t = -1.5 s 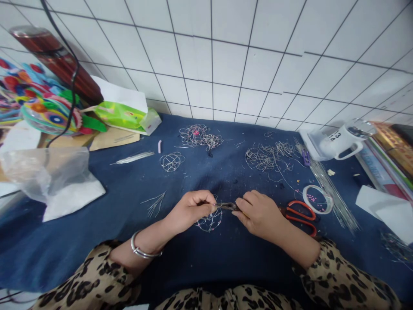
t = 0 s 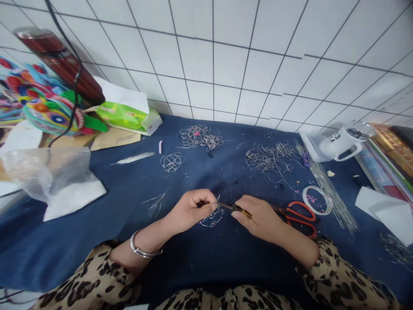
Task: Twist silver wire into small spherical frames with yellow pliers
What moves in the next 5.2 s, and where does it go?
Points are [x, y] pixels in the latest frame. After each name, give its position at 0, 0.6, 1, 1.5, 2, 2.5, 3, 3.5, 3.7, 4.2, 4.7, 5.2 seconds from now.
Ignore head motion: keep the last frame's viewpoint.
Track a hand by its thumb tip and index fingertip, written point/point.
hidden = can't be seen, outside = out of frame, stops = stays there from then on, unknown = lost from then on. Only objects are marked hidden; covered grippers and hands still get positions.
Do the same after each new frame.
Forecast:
yellow-handled pliers: [235, 208] [235, 208] [234, 208] [234, 207] [234, 207] [235, 207] [235, 207] [236, 205] [239, 201] [241, 197] stops
right hand: [235, 213]/[237, 212] [235, 215]/[236, 209] [236, 213]/[238, 207] [235, 212]/[237, 208] [236, 212]/[238, 207] [235, 212]/[238, 207] [235, 213]/[238, 207] [236, 211]/[239, 206] [240, 206]/[242, 200] [242, 203]/[243, 197] [240, 205]/[242, 200] [245, 202]/[245, 196]

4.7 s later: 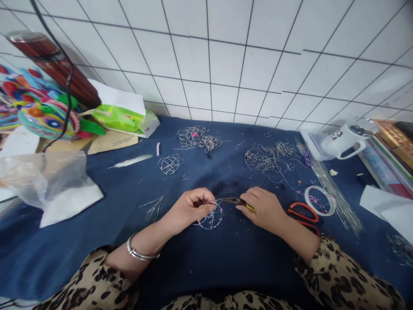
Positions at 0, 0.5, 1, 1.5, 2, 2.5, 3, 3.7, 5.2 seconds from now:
right hand: [239, 207]/[242, 202] [244, 205]/[245, 198] [243, 204]/[244, 195] [240, 210]/[241, 205] [238, 214]/[238, 214] [238, 213]/[240, 210] [240, 207]/[243, 202] [240, 207]/[242, 200] [238, 210]/[240, 205]

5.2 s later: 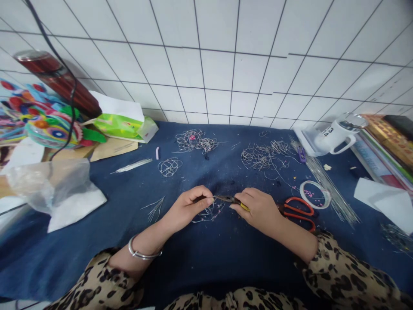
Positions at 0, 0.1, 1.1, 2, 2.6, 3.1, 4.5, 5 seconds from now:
yellow-handled pliers: [234, 201] [235, 201] [224, 205] stops
silver wire spherical frame: [209, 210] [207, 212] [207, 220] [209, 218] [212, 217] stops
right hand: [234, 206]/[236, 202] [234, 206]/[235, 202] [220, 214]/[217, 204] [221, 213]/[220, 205] [221, 211]/[220, 205] [222, 209]/[221, 207] [222, 210]/[221, 207] [221, 212]/[218, 205]

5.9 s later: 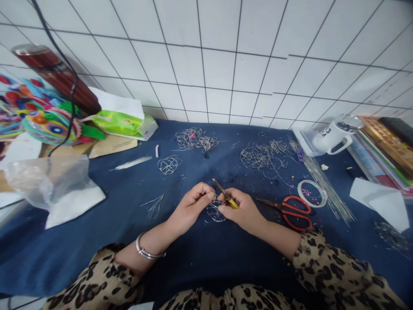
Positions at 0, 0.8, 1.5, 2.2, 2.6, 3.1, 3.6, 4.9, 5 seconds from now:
silver wire spherical frame: [216, 211] [219, 215] [220, 217] [220, 217] [222, 218] [222, 217] [221, 210] [224, 215] [223, 215]
right hand: [220, 208]/[220, 200] [222, 205]/[222, 203] [221, 206]/[221, 202] [222, 206]/[222, 200] [223, 204]/[223, 202] [222, 205]/[222, 199] [226, 203]/[229, 191] stops

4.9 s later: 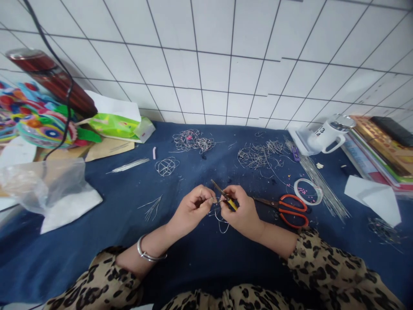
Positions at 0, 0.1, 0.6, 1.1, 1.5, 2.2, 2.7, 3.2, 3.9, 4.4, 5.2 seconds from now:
left hand: [213, 199]/[210, 204] [213, 199]/[210, 203] [214, 201]/[211, 201] [215, 199]/[214, 197] [215, 202]/[213, 200] [213, 200]/[211, 201] [213, 198]/[211, 199] [214, 202]/[213, 203] [215, 203]/[214, 203] [212, 198]/[211, 197] [217, 203]/[218, 196]

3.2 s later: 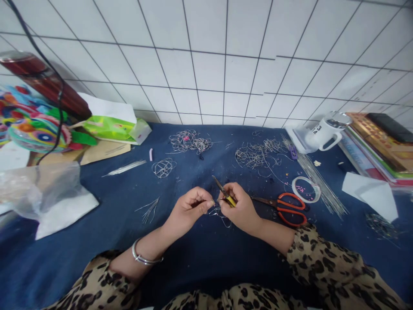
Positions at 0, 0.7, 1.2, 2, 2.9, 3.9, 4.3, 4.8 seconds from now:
silver wire spherical frame: [221, 214] [220, 217] [218, 216] [219, 215] [218, 216] [212, 222] [213, 220] [214, 217]
left hand: [212, 203]/[210, 203] [212, 203]/[211, 204] [210, 198]/[208, 198] [215, 203]/[215, 197] [215, 200]/[215, 200] [217, 207]/[217, 206] [218, 208]/[220, 205] [218, 210]/[220, 203]

